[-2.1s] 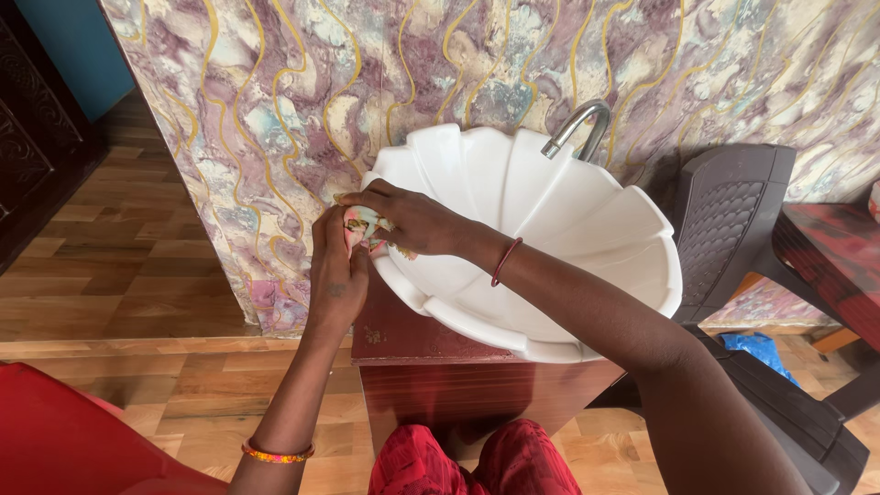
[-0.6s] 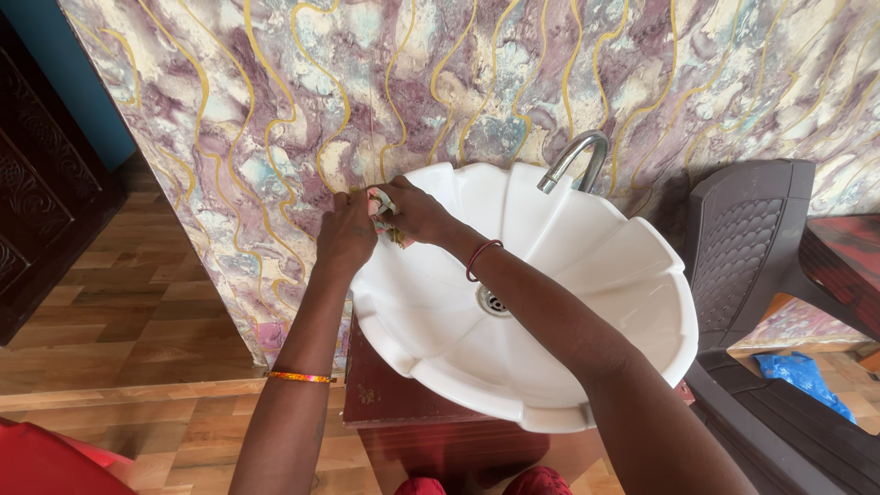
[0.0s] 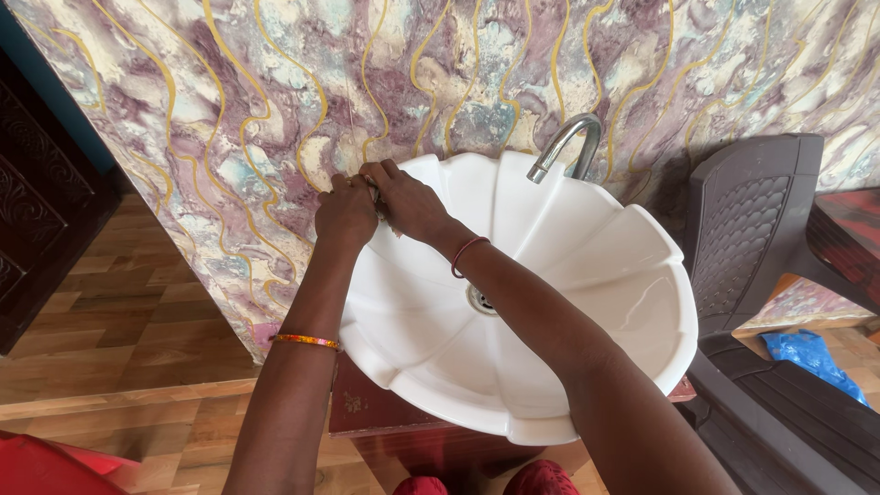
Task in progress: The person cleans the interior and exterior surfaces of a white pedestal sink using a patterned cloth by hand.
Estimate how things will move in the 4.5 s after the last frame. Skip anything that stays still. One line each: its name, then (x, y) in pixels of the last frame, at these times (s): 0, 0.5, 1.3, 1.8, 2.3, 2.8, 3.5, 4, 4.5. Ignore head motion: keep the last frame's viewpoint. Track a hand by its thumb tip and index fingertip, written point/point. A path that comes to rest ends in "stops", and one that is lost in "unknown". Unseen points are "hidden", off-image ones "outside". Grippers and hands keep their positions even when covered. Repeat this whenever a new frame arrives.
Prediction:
floral patterned cloth: (378, 203) (396, 201) (432, 180) (440, 191) (445, 200) (456, 204) (466, 219) (527, 248) (546, 244)
left hand: (371, 210)/(355, 188) (386, 193)/(375, 168) (430, 188)/(422, 157) (433, 196)/(429, 164) (445, 205)/(438, 175) (451, 218)/(451, 182) (452, 225)/(459, 200) (508, 269)/(520, 228) (532, 282)/(542, 231)
right hand: (376, 205)/(365, 171) (399, 207)/(381, 157) (438, 184)/(431, 149) (449, 193)/(444, 171) (456, 199)/(449, 179) (462, 195)/(465, 174) (477, 205)/(481, 200) (555, 228)/(554, 225) (567, 204)/(557, 191)

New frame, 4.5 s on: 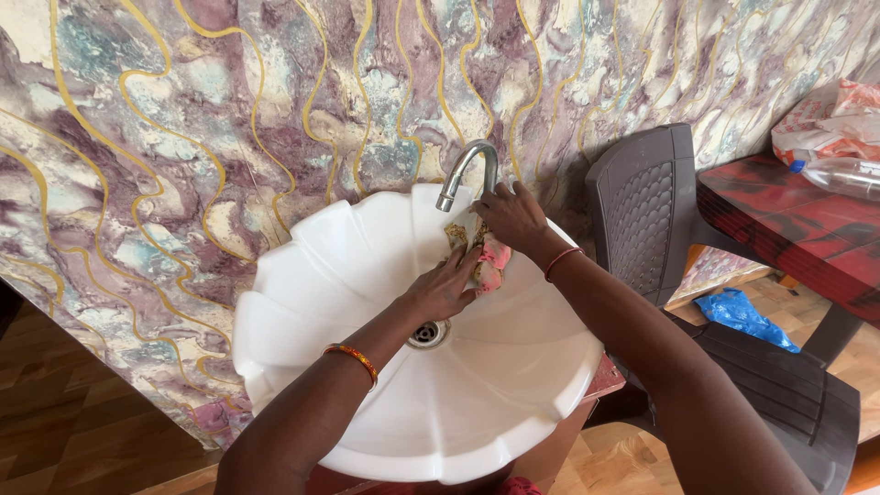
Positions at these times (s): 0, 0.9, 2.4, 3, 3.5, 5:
floral patterned cloth: (483, 257) (502, 307) (411, 386) (359, 332) (350, 293) (402, 344)
left hand: (476, 296)/(476, 247) (518, 361)/(505, 307) (384, 406)/(390, 365) (339, 324)/(333, 321) (329, 283)/(326, 285) (372, 360)/(373, 341)
right hand: (493, 217)/(482, 207) (520, 336)/(517, 302) (419, 403)/(391, 369) (373, 328)/(358, 326) (357, 287)/(348, 289) (404, 343)/(403, 343)

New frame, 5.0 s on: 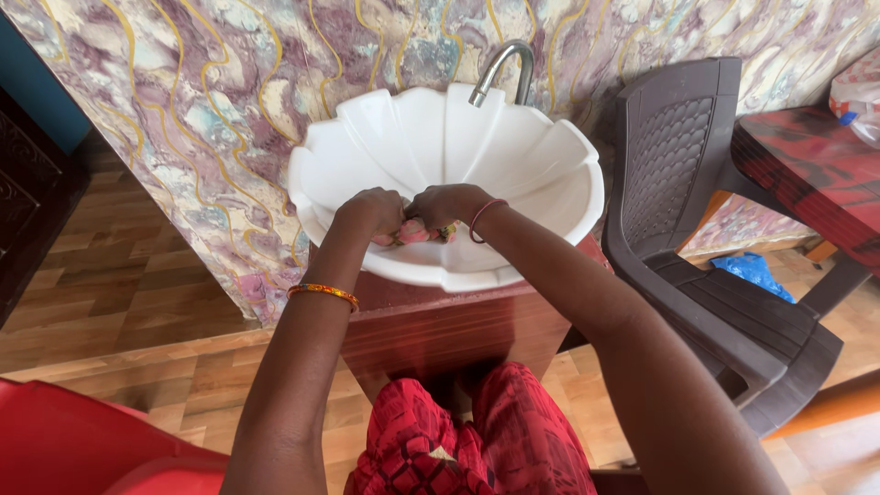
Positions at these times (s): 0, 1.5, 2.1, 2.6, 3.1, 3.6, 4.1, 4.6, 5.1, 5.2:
floral patterned cloth: (414, 230) (489, 242) (507, 222) (502, 217) (480, 188) (433, 168) (429, 178) (467, 186) (493, 187) (491, 186)
left hand: (387, 238)/(389, 225) (484, 246)/(489, 239) (493, 226)/(494, 227) (485, 218)/(496, 211) (462, 190)/(463, 188) (430, 163)/(420, 160) (426, 188)/(418, 170) (463, 209)/(458, 192) (495, 198)/(490, 179) (491, 197)/(485, 178)
right hand: (416, 227)/(415, 230) (515, 238)/(507, 235) (532, 217)/(515, 211) (526, 206)/(508, 206) (494, 171)/(489, 170) (434, 158)/(432, 161) (447, 168)/(425, 158) (466, 161)/(467, 162) (484, 161)/(485, 158) (483, 155)/(484, 155)

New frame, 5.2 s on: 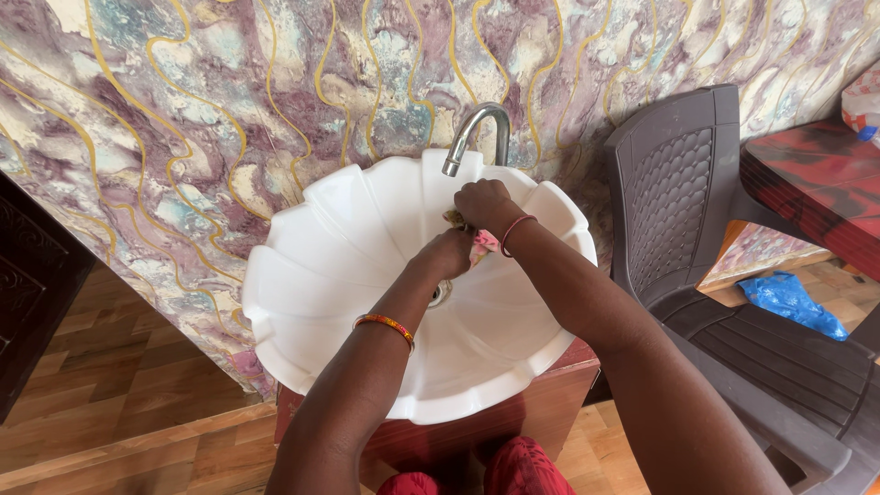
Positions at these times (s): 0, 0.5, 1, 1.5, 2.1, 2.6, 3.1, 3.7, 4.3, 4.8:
floral patterned cloth: (480, 241) (466, 235) (486, 252) (468, 237) (489, 261) (476, 241) (489, 264) (494, 314) (417, 395) (318, 381)
left hand: (480, 254)/(473, 234) (465, 257)/(455, 235) (475, 274)/(476, 239) (455, 254)/(442, 229) (470, 277)/(473, 259) (466, 261)/(460, 248) (475, 283)/(476, 268) (477, 326)/(473, 316) (391, 424)/(416, 383) (354, 417)/(317, 387)
right hand: (468, 209)/(470, 208) (461, 204)/(464, 202) (466, 224)/(476, 218) (468, 217)/(463, 212) (490, 240)/(489, 231) (474, 210)/(474, 209) (483, 248)/(487, 239) (510, 300)/(500, 295) (425, 443)/(399, 358) (338, 441)/(304, 416)

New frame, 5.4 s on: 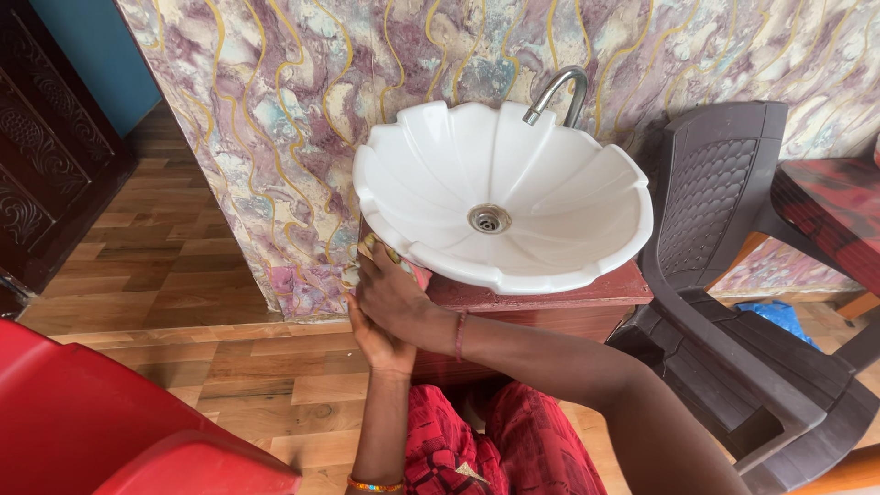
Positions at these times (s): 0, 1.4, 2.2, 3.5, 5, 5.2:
floral patterned cloth: (386, 263) (611, 267) (618, 168) (576, 233) (490, 241) (551, 281)
left hand: (345, 300)/(369, 270) (629, 345)/(609, 289) (655, 290)/(650, 240) (604, 257)/(553, 190) (455, 251)/(453, 229) (520, 280)/(529, 257)
right hand: (385, 303)/(380, 280) (603, 276)/(610, 258) (637, 171)/(623, 159) (570, 221)/(583, 222) (499, 261)/(476, 230) (574, 296)/(544, 257)

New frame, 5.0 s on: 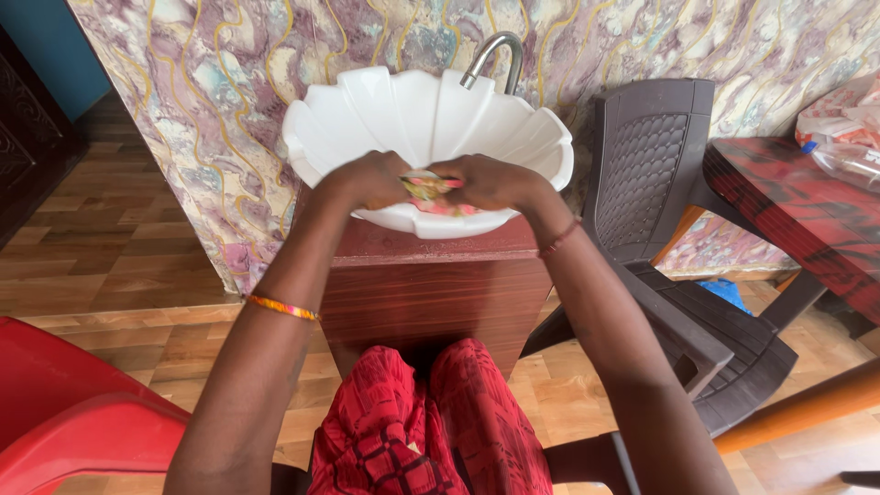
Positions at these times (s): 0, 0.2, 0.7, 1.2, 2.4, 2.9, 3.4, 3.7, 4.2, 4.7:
floral patterned cloth: (435, 193) (487, 225) (462, 219) (332, 200) (525, 235) (567, 187) (566, 178) (568, 199) (482, 230) (372, 226)
left hand: (402, 203)/(402, 186) (461, 227)/(470, 206) (445, 232)/(451, 196) (323, 217)/(344, 170) (496, 250)/(505, 201) (565, 212)/(552, 172) (572, 191)/(556, 166) (558, 208)/(547, 181) (458, 231)/(456, 212) (348, 236)/(371, 192)
right hand: (440, 206)/(420, 180) (506, 234)/(479, 199) (474, 235)/(460, 192) (356, 224)/(341, 177) (542, 240)/(523, 214) (567, 192)/(568, 166) (569, 184)/(569, 160) (570, 227)/(572, 180) (487, 257)/(477, 202) (405, 250)/(381, 192)

